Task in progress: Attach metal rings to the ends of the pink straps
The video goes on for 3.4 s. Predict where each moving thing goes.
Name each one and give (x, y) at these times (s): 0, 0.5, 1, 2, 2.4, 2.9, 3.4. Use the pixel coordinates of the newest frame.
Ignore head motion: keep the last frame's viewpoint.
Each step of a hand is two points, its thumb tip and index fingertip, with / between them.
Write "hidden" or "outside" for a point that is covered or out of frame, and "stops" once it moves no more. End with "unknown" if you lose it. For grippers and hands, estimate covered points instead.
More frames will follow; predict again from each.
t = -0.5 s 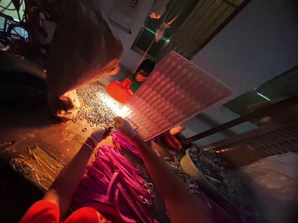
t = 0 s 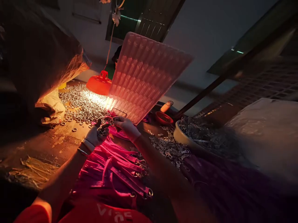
handful of metal rings: (102, 131) (108, 137) (114, 143) (113, 147) (114, 152) (119, 152) hidden
right hand: (113, 123)/(112, 122) (114, 133)/(114, 129) (124, 136)/(122, 132) (126, 139)/(124, 134) (125, 142)/(123, 137) (125, 146)/(125, 148) (158, 150)/(153, 156)

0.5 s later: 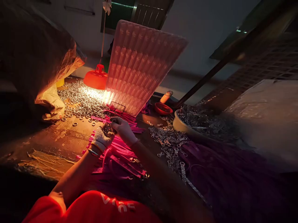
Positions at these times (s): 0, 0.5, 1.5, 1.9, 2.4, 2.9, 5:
handful of metal rings: (106, 129) (112, 134) (110, 138) (111, 141) (116, 141) hidden (121, 137)
right hand: (111, 123)/(110, 120) (120, 126)/(119, 123) (122, 128)/(121, 124) (121, 131)/(119, 127) (122, 135)/(122, 138) (154, 138)/(150, 145) unknown

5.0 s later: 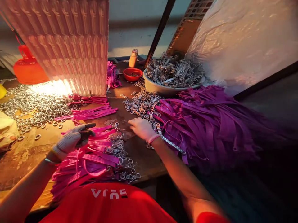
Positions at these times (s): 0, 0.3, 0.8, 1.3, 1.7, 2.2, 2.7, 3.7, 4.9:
handful of metal rings: (84, 138) hidden hidden hidden hidden hidden (79, 151) (84, 149) hidden
metal ring with clasp: hidden hidden hidden hidden hidden hidden (85, 137) (90, 137) (117, 119)
left hand: (92, 133)/(95, 126) (96, 140)/(99, 135) (77, 136)/(80, 134) (80, 140)/(83, 141) (85, 153)/(93, 133) (87, 157)/(89, 151) (86, 145)/(89, 140) (90, 142)/(90, 147) (109, 106)/(108, 107)

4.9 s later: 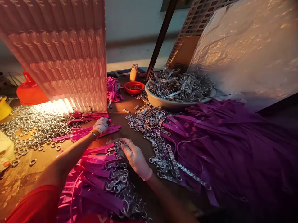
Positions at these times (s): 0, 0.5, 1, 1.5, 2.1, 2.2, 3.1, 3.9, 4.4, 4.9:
pink strap: (105, 131) (92, 143) (99, 157) (93, 154) hidden hidden hidden hidden hidden hidden
pink strap: hidden hidden hidden hidden hidden hidden hidden (103, 133) (96, 136) (91, 147)
metal ring with clasp: (119, 141) (101, 144) (101, 154) hidden hidden hidden hidden hidden hidden hidden
metal ring with clasp: hidden hidden hidden hidden hidden hidden (101, 165) (120, 145) (106, 139) (99, 151)
left hand: (111, 124)/(110, 125) (102, 148)/(98, 154) (99, 163)/(98, 168) (83, 161)/(88, 157) (101, 160)/(103, 144) (103, 165)/(106, 146) (99, 167)/(96, 175) (111, 126)/(111, 124) (98, 131)/(99, 129) (98, 157)/(94, 163)
right hand: (123, 144)/(119, 140) (105, 148)/(102, 146) (104, 162)/(103, 153) (101, 166)/(105, 162) (121, 138)/(117, 137) (106, 148)/(101, 146) (104, 164)/(104, 169) (121, 146)/(119, 147) (108, 140)/(104, 136) (106, 158)/(102, 153)

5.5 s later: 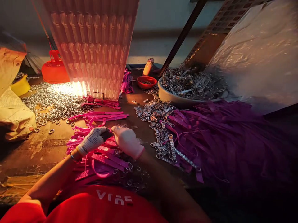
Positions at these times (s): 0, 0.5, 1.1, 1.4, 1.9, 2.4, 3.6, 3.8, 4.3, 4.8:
pink strap: (104, 123) (100, 124) (96, 124) (95, 126) (102, 131) hidden hidden hidden hidden hidden
pink strap: hidden hidden hidden hidden hidden hidden hidden (103, 117) (98, 120) (100, 125)
metal ring with clasp: hidden hidden hidden hidden hidden hidden (115, 128) (115, 129) (108, 125) (111, 132)
left hand: (112, 133)/(109, 138) (108, 139)/(107, 143) (101, 139)/(102, 142) (104, 140)/(105, 145) (88, 133)/(90, 130) (105, 133)/(109, 132) unknown
right hand: (114, 133)/(112, 133) (113, 139)/(112, 134) (106, 135)/(105, 129) (106, 140)/(109, 136) (112, 145)/(116, 143) (146, 113)/(145, 113) (116, 131)/(114, 132) (117, 131)/(114, 131) (112, 129)/(108, 126) (112, 134)/(110, 133)

